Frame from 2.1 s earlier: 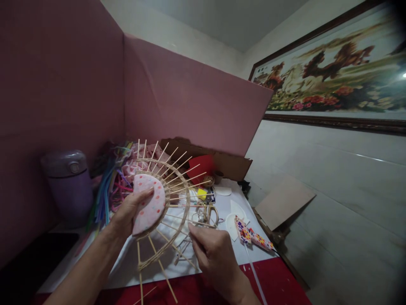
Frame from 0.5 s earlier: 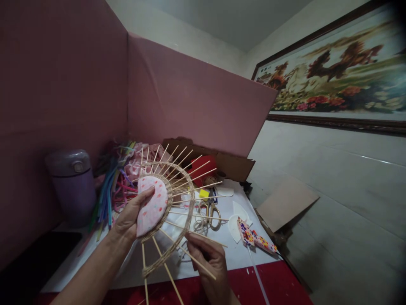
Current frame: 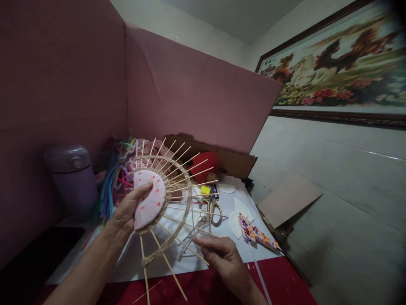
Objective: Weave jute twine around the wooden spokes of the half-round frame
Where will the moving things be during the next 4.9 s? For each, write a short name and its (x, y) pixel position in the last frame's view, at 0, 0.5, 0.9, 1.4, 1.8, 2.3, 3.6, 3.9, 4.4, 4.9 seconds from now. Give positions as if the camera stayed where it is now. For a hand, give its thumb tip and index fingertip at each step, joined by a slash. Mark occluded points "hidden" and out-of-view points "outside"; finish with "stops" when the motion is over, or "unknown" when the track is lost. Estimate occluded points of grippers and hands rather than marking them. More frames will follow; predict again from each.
half-round spoked frame with pink dotted center: (162, 201) (164, 201) (166, 201) (162, 199) (163, 200) hidden hidden (168, 198) (163, 191) (170, 192)
jute twine strand: (191, 238) (193, 240) (188, 240) (191, 239) (182, 252) (179, 251) (189, 255) (205, 251) (190, 254) (195, 254)
right hand: (201, 248)/(193, 240) (199, 258)/(189, 241) (196, 264)/(185, 240) (200, 262)/(188, 241) (193, 265)/(185, 255) (182, 261)/(173, 251) (196, 269)/(187, 255) (211, 258)/(205, 255) (195, 269)/(187, 257) (199, 272)/(194, 255)

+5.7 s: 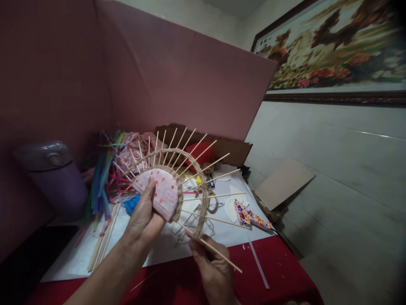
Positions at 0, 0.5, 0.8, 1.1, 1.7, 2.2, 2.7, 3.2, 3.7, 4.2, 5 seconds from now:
half-round spoked frame with pink dotted center: (168, 186) (179, 177) (173, 179) (168, 179) (162, 177) (168, 181) (173, 184) (172, 186) (170, 182) (173, 182) (184, 192)
jute twine strand: (191, 239) (209, 230) (209, 220) (204, 219) (218, 225) (209, 216) (209, 212) (206, 214) (213, 211) (228, 206) (217, 201)
left hand: (158, 181)/(160, 174) (191, 196)/(198, 201) (182, 192)/(185, 197) (178, 196)/(183, 196) (172, 196)/(177, 198) (174, 200)/(181, 202) (181, 204)/(192, 210) (185, 214)/(194, 207) (183, 216)/(191, 198) (184, 218)/(192, 201) (180, 226)/(195, 216)
right hand: (191, 242)/(182, 243) (200, 230)/(196, 238) (209, 219)/(206, 222) (204, 219)/(202, 222) (224, 231)/(225, 236) (212, 215)/(212, 222) (206, 208)/(206, 214) (202, 210)/(200, 214) (213, 211)/(215, 217) (234, 209)/(232, 212) (219, 199)/(217, 204)

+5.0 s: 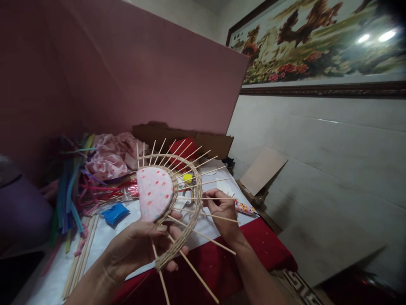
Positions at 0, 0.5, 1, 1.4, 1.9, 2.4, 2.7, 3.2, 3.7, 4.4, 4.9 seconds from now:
half-round spoked frame with pink dotted center: (167, 195) (159, 191) (165, 191) (159, 189) (160, 189) (164, 189) (165, 190) (170, 194) (174, 197) (152, 186) (141, 177)
jute twine strand: (203, 197) (199, 200) (201, 199) (203, 197) (220, 195) (222, 189) (222, 189) (221, 190) (209, 190) (187, 213) (185, 218)
left hand: (165, 231)/(181, 218) (166, 228)/(179, 215) (162, 227)/(178, 214) (159, 233)/(173, 214) (156, 238)/(175, 217) (156, 242)/(176, 222) (155, 242)/(177, 203) (153, 247)/(180, 217) (156, 252)/(185, 216) (154, 237)/(176, 201) (171, 211)/(178, 191)
right hand: (204, 195)/(203, 200) (193, 202)/(197, 207) (194, 200)/(196, 206) (204, 196)/(204, 202) (225, 196)/(225, 198) (228, 190)/(225, 190) (227, 190)/(225, 190) (223, 190)/(222, 192) (202, 190)/(201, 190) (175, 217)/(177, 219) unknown

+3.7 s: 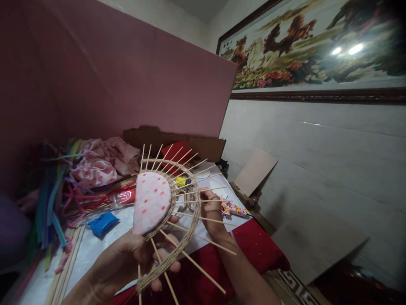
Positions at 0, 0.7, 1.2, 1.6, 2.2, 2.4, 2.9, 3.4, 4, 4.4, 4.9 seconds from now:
half-round spoked frame with pink dotted center: (166, 203) (141, 193) (131, 184) (127, 182) (150, 190) (166, 206) (174, 205) (186, 199) (209, 184) (206, 186) (204, 188)
jute twine strand: (201, 195) (179, 219) (177, 224) (175, 229) (173, 236) (168, 229) (161, 217) (147, 210) (104, 211) (133, 262) (133, 262)
left hand: (146, 263)/(177, 223) (143, 248)/(167, 207) (162, 218)/(169, 197) unknown
right hand: (195, 195)/(193, 195) (166, 224)/(168, 227) unknown

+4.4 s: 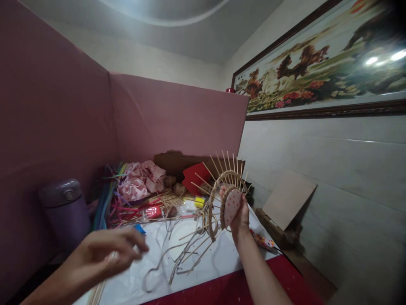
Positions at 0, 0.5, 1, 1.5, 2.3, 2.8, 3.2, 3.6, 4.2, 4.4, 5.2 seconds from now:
jute twine strand: (159, 263) (159, 263) (165, 190) (168, 188) (173, 185) (173, 197) (172, 192) (172, 188) (181, 195) (184, 187) (191, 202)
ball of jute twine: (179, 189) (179, 189) (179, 189) (179, 189) (179, 189) (179, 189) (179, 189) (179, 189) (179, 189) (179, 189) (182, 202)
left hand: (127, 246)/(134, 258) (173, 204)/(173, 200) (168, 193)/(166, 193) unknown

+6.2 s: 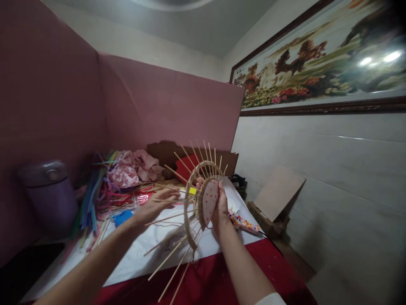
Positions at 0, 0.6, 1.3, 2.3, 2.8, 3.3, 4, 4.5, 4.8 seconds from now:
half-round spoked frame with pink dotted center: (203, 202) (208, 198) (208, 197) (199, 205) (184, 216) (180, 219) stops
jute twine strand: (176, 198) (152, 236) (132, 233) (146, 236) (150, 213) (147, 215) (151, 207) (152, 207) (150, 212)
left hand: (178, 200)/(182, 196) (145, 233)/(146, 235) (116, 214)/(114, 207) (127, 213)/(134, 203) (166, 187)/(166, 186) (157, 200)/(160, 193) stops
right hand: (219, 183)/(205, 179) (226, 183)/(213, 177) (228, 183)/(216, 179) (213, 184)/(199, 183) (196, 189)/(188, 194) (192, 192)/(185, 198) stops

